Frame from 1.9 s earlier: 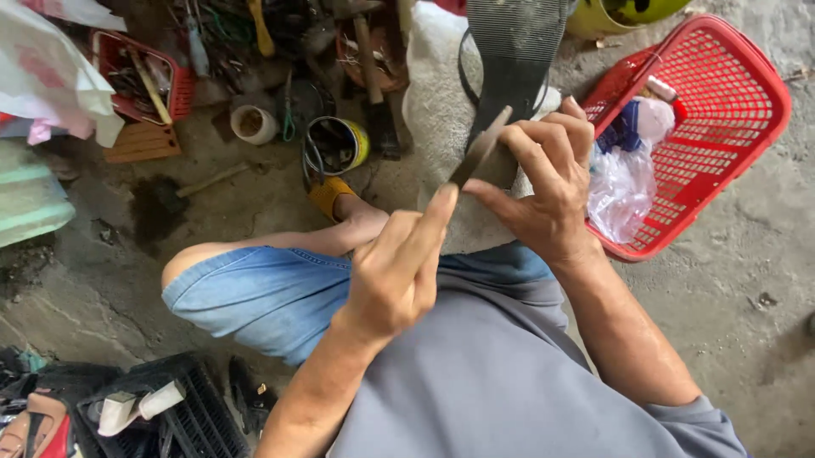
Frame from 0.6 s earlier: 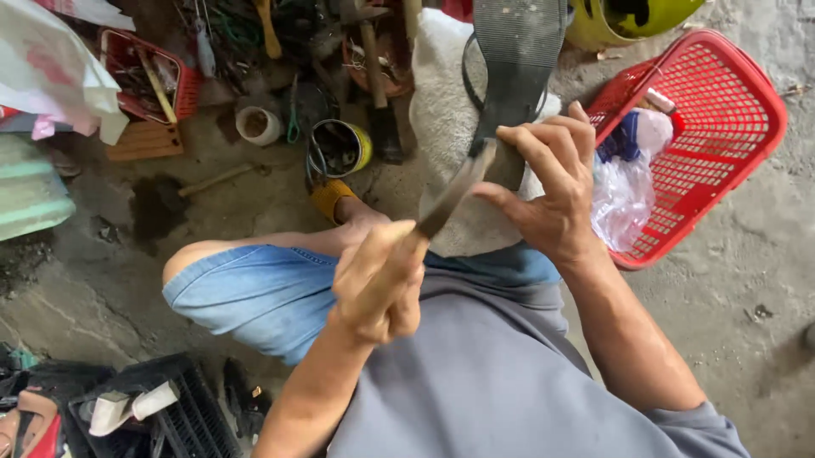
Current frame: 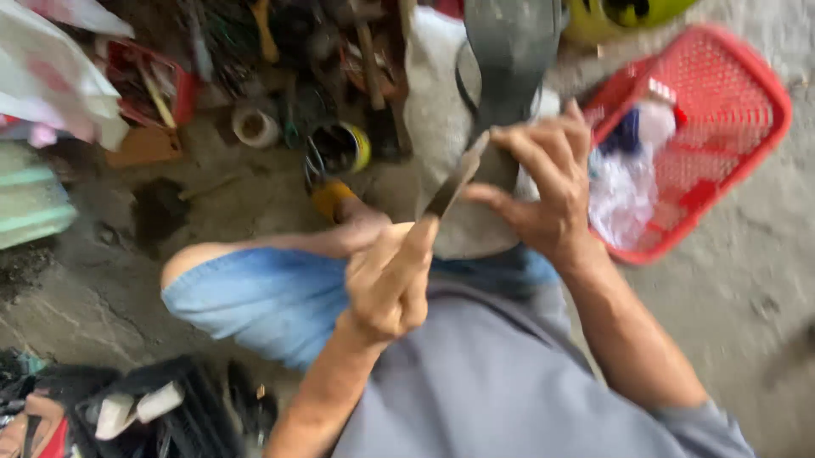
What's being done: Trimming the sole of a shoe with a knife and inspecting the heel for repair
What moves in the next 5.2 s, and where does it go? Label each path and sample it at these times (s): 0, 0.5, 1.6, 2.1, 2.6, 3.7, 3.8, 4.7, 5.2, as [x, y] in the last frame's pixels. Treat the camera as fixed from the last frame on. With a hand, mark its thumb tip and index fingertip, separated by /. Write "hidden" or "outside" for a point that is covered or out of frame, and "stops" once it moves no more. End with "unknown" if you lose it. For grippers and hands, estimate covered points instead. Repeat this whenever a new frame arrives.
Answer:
black block-heeled sandal: [509, 74] [504, 82] [499, 88] [500, 79] [499, 75] [326, 204] [317, 201] [218, 266] [246, 243]
metal cobbler's pliers with red handle: [446, 195] [466, 256] [436, 236] [435, 257] [421, 237] [247, 249] [244, 253] [183, 306] [210, 279]
left hand: [420, 260]/[427, 225] [421, 278]/[440, 276] [406, 287]/[416, 255] [423, 266]/[399, 290] [403, 293]/[406, 260] [348, 274]/[348, 232] [350, 274]/[337, 230] [250, 292]/[264, 297] [274, 270]/[284, 267]
right hand: [464, 192]/[499, 136] [466, 190]/[494, 133] [471, 194]/[489, 137] [455, 194]/[486, 137] [453, 200]/[489, 141] [402, 356]/[382, 282] [401, 349]/[370, 282] outside outside

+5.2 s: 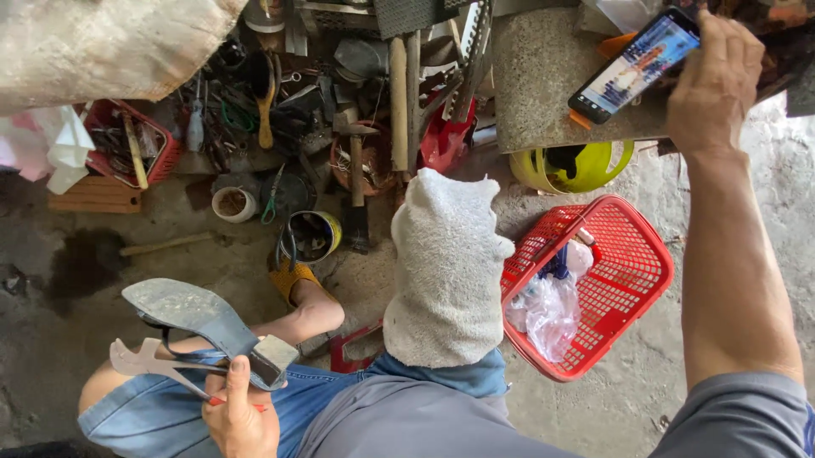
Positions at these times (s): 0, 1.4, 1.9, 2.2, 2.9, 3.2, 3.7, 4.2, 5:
black block-heeled sandal: [210, 328] [237, 335] [248, 325] [253, 321] [250, 320] [267, 307] [248, 317] [224, 343] [197, 353]
metal cobbler's pliers with red handle: [162, 366] [196, 369] [204, 358] [210, 354] [205, 355] [220, 336] [194, 350] [196, 407] [178, 422]
left hand: [236, 361]/[244, 356] [262, 367]/[271, 367] [269, 359]/[270, 346] [274, 355]/[277, 347] [273, 356]/[279, 352] [303, 353]/[298, 344] [299, 370]/[306, 334] [275, 419]/[267, 361] [248, 437]/[280, 361]
right hand: [700, 50]/[706, 11] [639, 75]/[723, 3] [698, 47]/[709, 6] [545, 151]/[529, 175] [381, 316]/[365, 308] [328, 405]/[309, 356] [330, 424]/[319, 394] [325, 452]/[308, 415] [334, 428]/[329, 410]

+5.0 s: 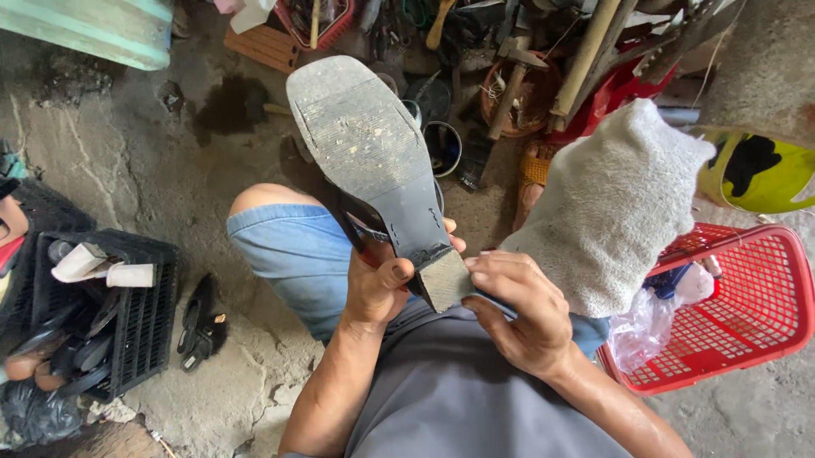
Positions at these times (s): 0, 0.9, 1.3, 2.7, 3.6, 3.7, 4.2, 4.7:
black block-heeled sandal: [382, 178] [397, 172] [408, 180] [416, 193] [397, 254] [403, 267] [434, 242] [492, 168]
metal cobbler's pliers with red handle: [349, 229] [348, 206] [356, 221] [394, 241] [418, 298] [406, 314] [422, 307] [431, 290]
left hand: [410, 265]/[437, 223] [447, 245]/[427, 211] [471, 262]/[442, 223] [448, 260]/[443, 282] [472, 290]/[451, 234] [471, 292]/[453, 243] [458, 301]/[434, 268] [468, 302]/[442, 225]
right hand: [468, 300]/[477, 280] [485, 269]/[491, 244] [458, 289]/[495, 239] [479, 276]/[475, 253] [478, 293]/[487, 244] [481, 304]/[487, 246] [481, 295]/[489, 244] [511, 251]/[488, 228]

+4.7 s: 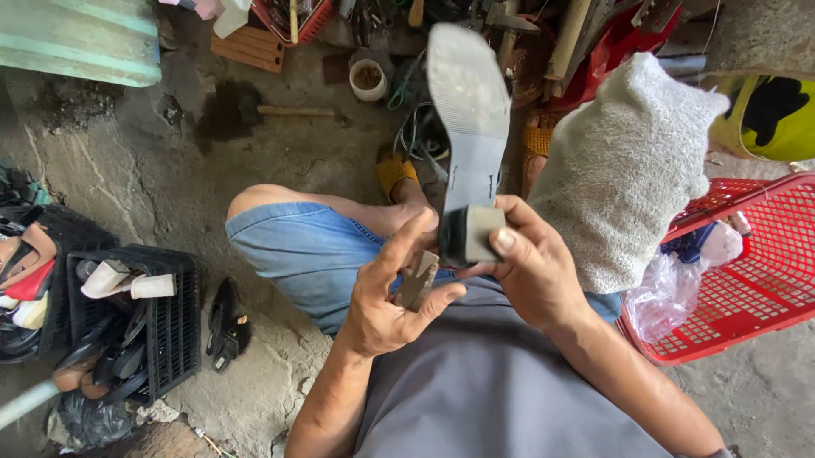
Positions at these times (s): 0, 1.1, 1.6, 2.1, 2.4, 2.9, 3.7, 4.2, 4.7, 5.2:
black block-heeled sandal: [472, 146] [454, 150] [473, 143] [475, 143] [480, 140] [488, 140] [510, 156] [493, 145] [501, 146] [506, 149]
metal cobbler's pliers with red handle: [416, 280] [408, 259] [402, 255] [409, 252] [411, 251] [413, 255] [434, 272] [403, 256] [410, 253] [414, 258]
left hand: [457, 289]/[421, 212] [445, 275]/[436, 214] [436, 268]/[427, 213] [439, 262]/[430, 208] [442, 259]/[433, 208] [448, 262]/[439, 216] [456, 276]/[452, 230] [439, 262]/[432, 222] [447, 256]/[443, 214] [446, 262]/[444, 223]
right hand: [499, 232]/[478, 210] [474, 247]/[451, 200] [478, 259]/[453, 188] [465, 263]/[456, 188] [462, 264]/[459, 185] [464, 266]/[462, 187] [474, 251]/[469, 203] [456, 267]/[460, 224] [460, 267]/[461, 203] [468, 271]/[466, 208]

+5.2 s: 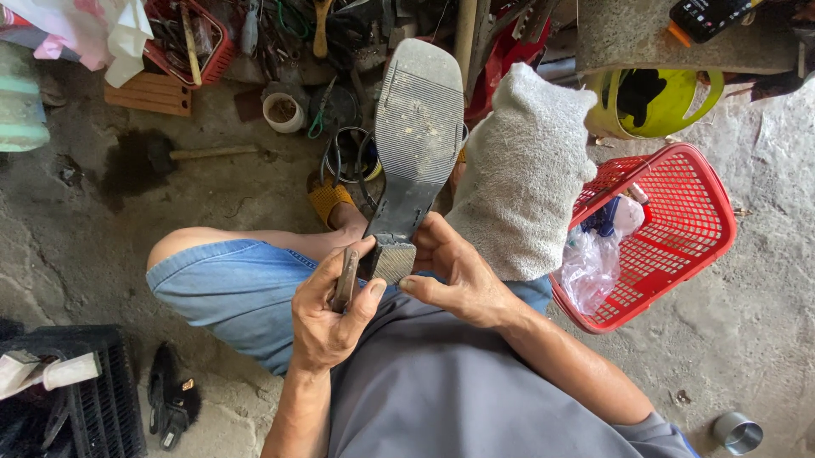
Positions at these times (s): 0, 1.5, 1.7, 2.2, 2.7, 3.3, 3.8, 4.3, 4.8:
black block-heeled sandal: [413, 163] [411, 158] [419, 158] [652, 136] [626, 131] [638, 132] [644, 156] [619, 127] [603, 129]
metal cobbler's pliers with red handle: [345, 281] [342, 276] [343, 277] [384, 210] [529, 169] [528, 168] [367, 129] [357, 139] [370, 111]
left hand: [378, 280]/[369, 242] [374, 273]/[369, 235] [374, 276]/[372, 240] [392, 242]/[384, 217] [484, 226]/[500, 172] [479, 214]/[504, 176] [369, 175]/[368, 158] [366, 169]/[345, 151] [382, 160]/[370, 144]
right hand: [399, 284]/[386, 224] [388, 285]/[380, 222] [390, 273]/[383, 224] [576, 151]/[568, 122] [564, 130]/[560, 119] [562, 129]/[558, 115] [571, 155]/[565, 140] [545, 136]/[549, 122] [546, 142]/[536, 126]

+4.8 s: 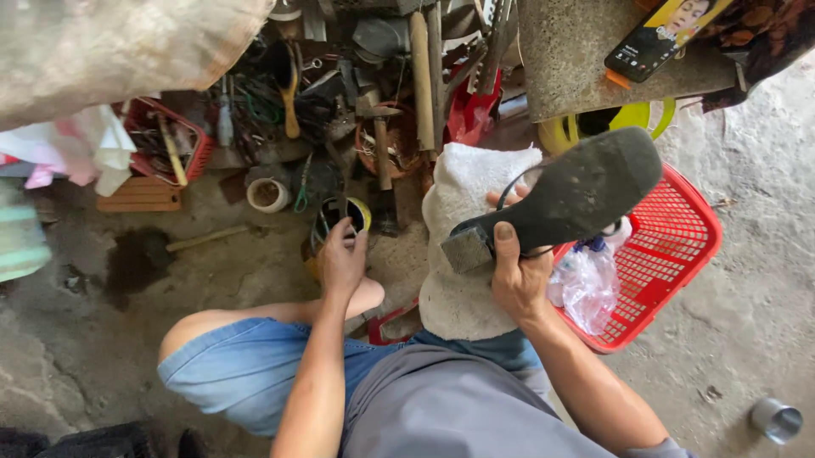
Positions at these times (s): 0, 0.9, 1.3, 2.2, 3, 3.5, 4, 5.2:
black block-heeled sandal: [554, 206] [408, 295] [336, 336] [371, 357] [375, 356] [360, 368] [382, 369] [377, 409]
metal cobbler's pliers with red handle: [344, 193] [336, 243] stops
left hand: [364, 233]/[350, 219] [402, 362]/[360, 329] [342, 349]/[285, 324] [389, 387]/[347, 336] [384, 389]/[356, 331] [381, 372]/[363, 348] [364, 384]/[337, 338] outside/[365, 430]
right hand: [505, 224]/[494, 208] [414, 300]/[386, 291] [416, 365]/[401, 340] [393, 351]/[379, 300] [396, 355]/[389, 302] [397, 359]/[379, 288] [412, 330]/[379, 285] [425, 440]/[394, 413]

